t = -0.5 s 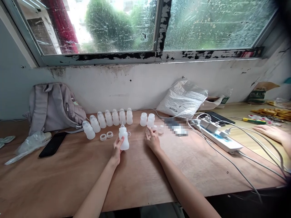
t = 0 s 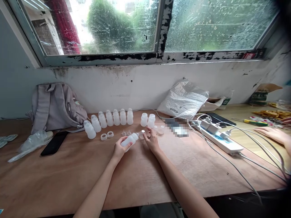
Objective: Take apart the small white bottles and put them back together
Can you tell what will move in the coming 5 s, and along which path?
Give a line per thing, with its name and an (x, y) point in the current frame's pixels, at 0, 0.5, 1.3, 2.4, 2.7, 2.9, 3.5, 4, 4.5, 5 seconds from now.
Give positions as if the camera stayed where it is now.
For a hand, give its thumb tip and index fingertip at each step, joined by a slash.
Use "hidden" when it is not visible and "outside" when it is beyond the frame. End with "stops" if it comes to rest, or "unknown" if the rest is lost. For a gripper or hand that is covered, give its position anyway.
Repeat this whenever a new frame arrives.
small white baby bottle: (130, 140) (130, 141) (131, 142) (130, 149) (133, 151) (134, 150) (136, 138) (137, 118) stops
clear bottle cap: (142, 134) (145, 131) (139, 137) (139, 147) (141, 147) (141, 147) (142, 130) (138, 111) stops
white screw ring: (110, 134) (110, 134) (110, 134) (110, 134) (110, 134) (110, 134) (110, 134) (110, 134) (110, 135) (119, 141)
left hand: (132, 143)/(129, 137) (132, 143)/(130, 138) (132, 143)/(130, 139) (124, 140)/(127, 142) (127, 142)/(130, 146) (127, 143)/(131, 147) (128, 139)/(128, 138) (121, 139)/(121, 136) (119, 140)/(114, 132) (121, 140)/(120, 135)
right hand: (145, 133)/(146, 128) (148, 130)/(148, 127) (141, 134)/(140, 132) (138, 141)/(140, 146) (140, 140)/(142, 147) (140, 140)/(142, 147) (141, 128)/(141, 128) (135, 111)/(137, 108) (136, 113)/(138, 107) (130, 135)/(129, 133)

